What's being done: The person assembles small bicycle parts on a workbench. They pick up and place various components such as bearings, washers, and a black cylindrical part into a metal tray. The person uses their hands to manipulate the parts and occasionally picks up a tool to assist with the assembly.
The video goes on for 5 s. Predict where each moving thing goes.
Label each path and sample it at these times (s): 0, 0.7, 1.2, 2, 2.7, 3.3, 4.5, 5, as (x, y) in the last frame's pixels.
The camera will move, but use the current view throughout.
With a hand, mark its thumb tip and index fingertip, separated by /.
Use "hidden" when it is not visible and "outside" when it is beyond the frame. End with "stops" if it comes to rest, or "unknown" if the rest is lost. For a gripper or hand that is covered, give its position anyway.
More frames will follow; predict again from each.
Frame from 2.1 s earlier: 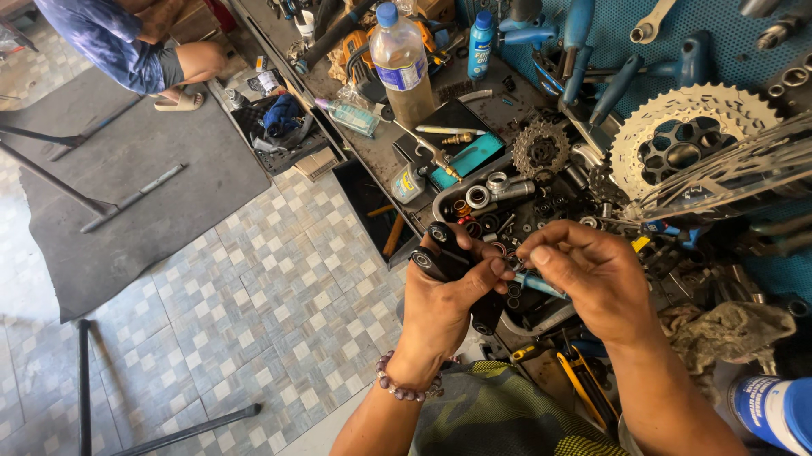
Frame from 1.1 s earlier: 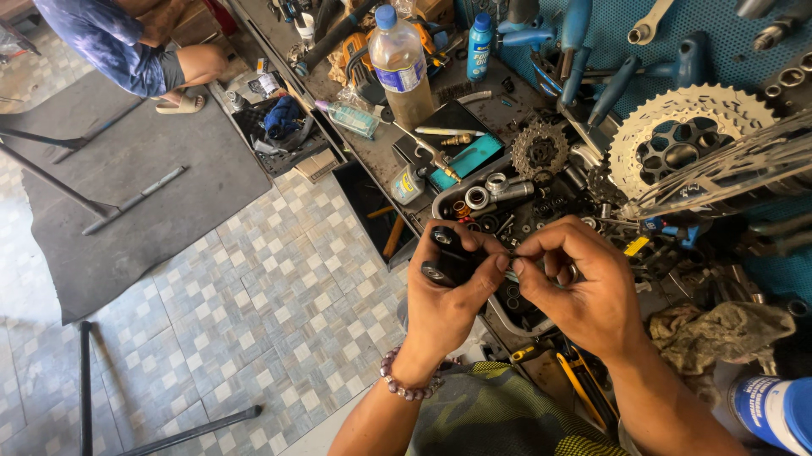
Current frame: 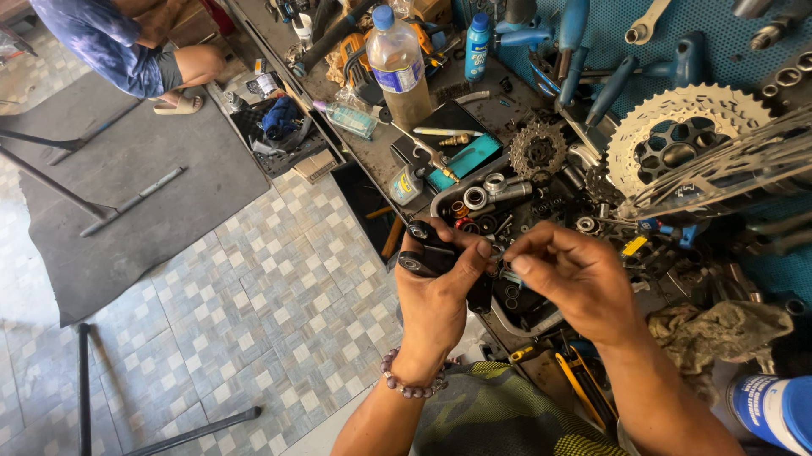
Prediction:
black forked suspension link with bearings: (444, 262) (453, 271) (455, 268) (447, 266) (447, 263) (449, 266) (502, 286) (512, 296)
left hand: (481, 247)/(452, 238) (498, 262)/(466, 250) (503, 263)/(472, 250) (490, 258)/(460, 247) (494, 256)/(465, 247) (496, 264)/(464, 250) (520, 322)/(492, 208) (502, 294)/(506, 254)
right hand: (523, 270)/(515, 269) (515, 261)/(518, 252) (526, 268)/(524, 266) (515, 277)/(516, 264) (520, 259)/(517, 265) (522, 257)/(519, 264) (508, 261)/(530, 251) (520, 278)/(525, 260)

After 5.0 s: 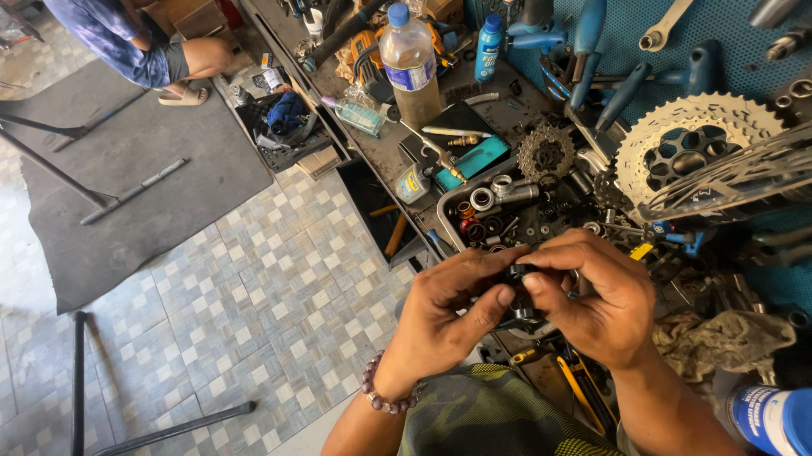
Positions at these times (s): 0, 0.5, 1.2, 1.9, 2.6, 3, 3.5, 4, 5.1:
black forked suspension link with bearings: (518, 299) (511, 307) (512, 309) (504, 301) (502, 302) (500, 304) (512, 292) (488, 267) (486, 263)
left hand: (507, 296)/(512, 256) (497, 290)/(496, 276) (498, 292)/(494, 277) (502, 289)/(497, 268) (504, 289)/(497, 273) (505, 288)/(498, 273) (530, 340)/(501, 264) (510, 292)/(466, 247) (506, 297)/(471, 240)
right hand: (526, 280)/(532, 263) (520, 286)/(526, 271) (517, 299)/(534, 285) (511, 297)/(533, 285) (510, 297)/(529, 281) (512, 295)/(528, 278) (527, 283)/(530, 262) (503, 282)/(483, 236) (491, 248)/(489, 231)

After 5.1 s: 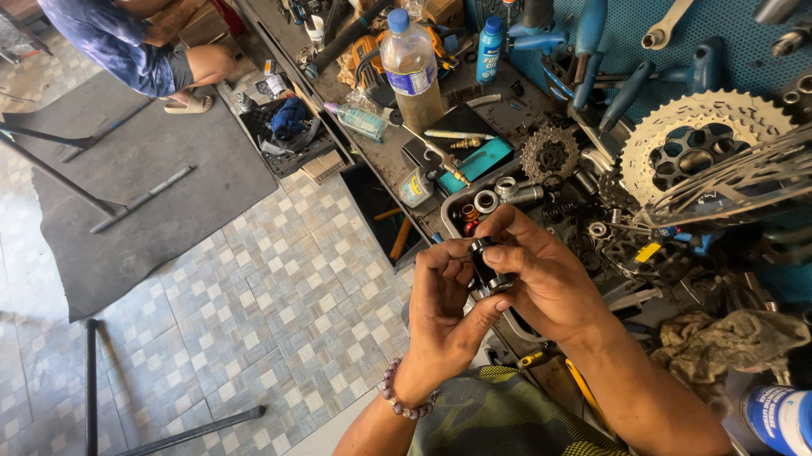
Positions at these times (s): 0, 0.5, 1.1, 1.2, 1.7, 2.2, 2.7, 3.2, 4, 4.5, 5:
black forked suspension link with bearings: (488, 270) (488, 267) (476, 270) (479, 277) (479, 285) (502, 275) (449, 294) (453, 291) (454, 299) (457, 298) (462, 297)
left hand: (509, 304)/(473, 247) (507, 303)/(473, 244) (485, 288)/(460, 234) (479, 287)/(462, 233) (458, 281)/(465, 235) (494, 311)/(489, 254) (436, 269)/(455, 255) (451, 274)/(458, 252) (474, 286)/(456, 271) (475, 289)/(461, 269) (476, 295)/(469, 266)
right hand: (493, 254)/(491, 237) (493, 252)/(497, 235) (498, 254)/(482, 230) (499, 255)/(482, 228) (486, 268)/(483, 233) (487, 255)/(510, 253) (568, 223)/(571, 211) (571, 209)/(573, 215) (574, 226)/(575, 215) (549, 251)/(548, 238) (549, 253)/(552, 245)

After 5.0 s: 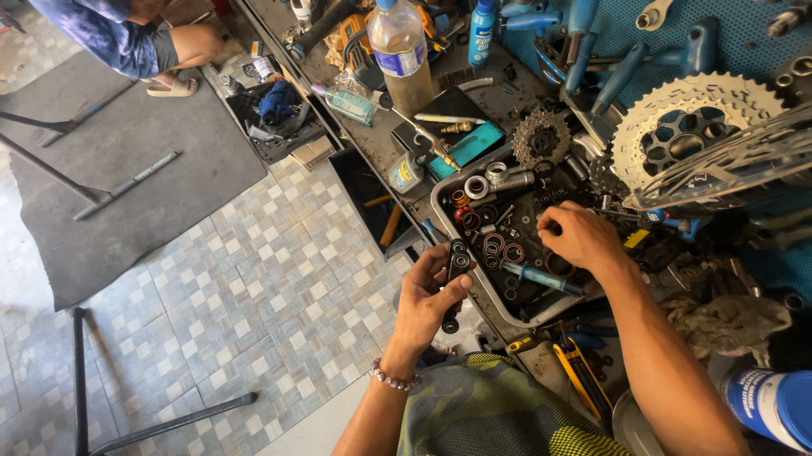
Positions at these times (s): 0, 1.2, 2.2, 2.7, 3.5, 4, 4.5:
black forked suspension link with bearings: (455, 281) (477, 284) (486, 303) (483, 314) (479, 299) (494, 311) (491, 303)
small metal washer: (540, 229) (483, 266) (486, 283) (486, 283) (485, 284) (492, 292) (491, 280)
left hand: (470, 279)/(462, 251) (496, 322)/(483, 256) (485, 290)/(480, 283) (477, 302)/(477, 300) (474, 289)/(480, 284) (481, 302)/(481, 296) (481, 290)/(470, 278)
right hand: (543, 237)/(546, 229) (489, 272)/(497, 259) (495, 288)/(500, 275) (492, 307)/(496, 292) (501, 307)/(496, 274) (507, 298)/(505, 284) (513, 296)/(498, 267)

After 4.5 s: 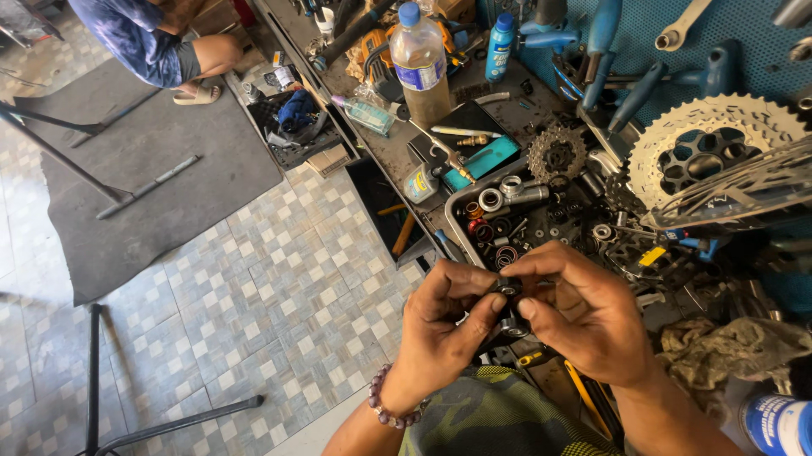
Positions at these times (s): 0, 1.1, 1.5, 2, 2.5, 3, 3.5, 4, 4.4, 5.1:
black forked suspension link with bearings: (505, 312) (519, 315) (488, 296) (479, 290) (479, 288) (484, 285) (489, 297) (496, 323) (497, 338) (495, 344)
left hand: (495, 298)/(485, 286) (502, 310)/(496, 300) (479, 286)/(471, 271) (474, 281)/(467, 267) (479, 275)/(481, 259) (478, 272)/(481, 253) (456, 273)/(464, 255) (450, 298)/(454, 285) (449, 314)/(453, 304) (444, 327)/(443, 313)
right hand: (528, 306)/(513, 276) (528, 307)/(530, 293) (513, 350)/(504, 242) (472, 338)/(483, 254) (472, 337)/(486, 267) (476, 337)/(491, 267) (487, 344)/(495, 280) (496, 367)/(497, 293) (506, 383)/(498, 306) (506, 379)/(501, 319)

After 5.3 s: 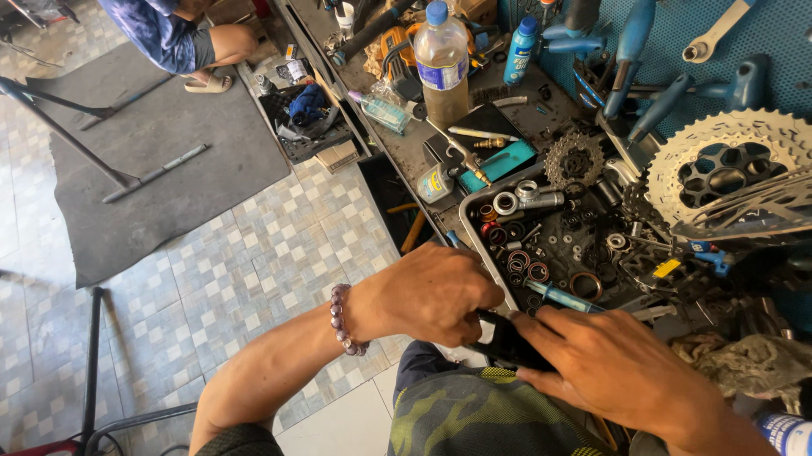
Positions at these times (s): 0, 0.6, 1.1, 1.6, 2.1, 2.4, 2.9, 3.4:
black forked suspension link with bearings: (511, 343) (542, 301) (538, 294) (529, 293) (519, 304) (528, 292) (510, 289) (520, 280)
left hand: (465, 325)/(467, 312) (518, 283)/(522, 263) (521, 278)/(522, 259) (511, 274)/(511, 257) (504, 275)/(509, 260) (509, 263)/(515, 250) (504, 290)/(521, 257) (519, 313)/(522, 257)
right hand: (523, 378)/(520, 321) (522, 362)/(529, 297) (513, 349)/(528, 278) (512, 352)/(531, 283) (512, 364)/(518, 294) (513, 346)/(530, 298) (526, 332)/(532, 303) (536, 274)/(538, 256)

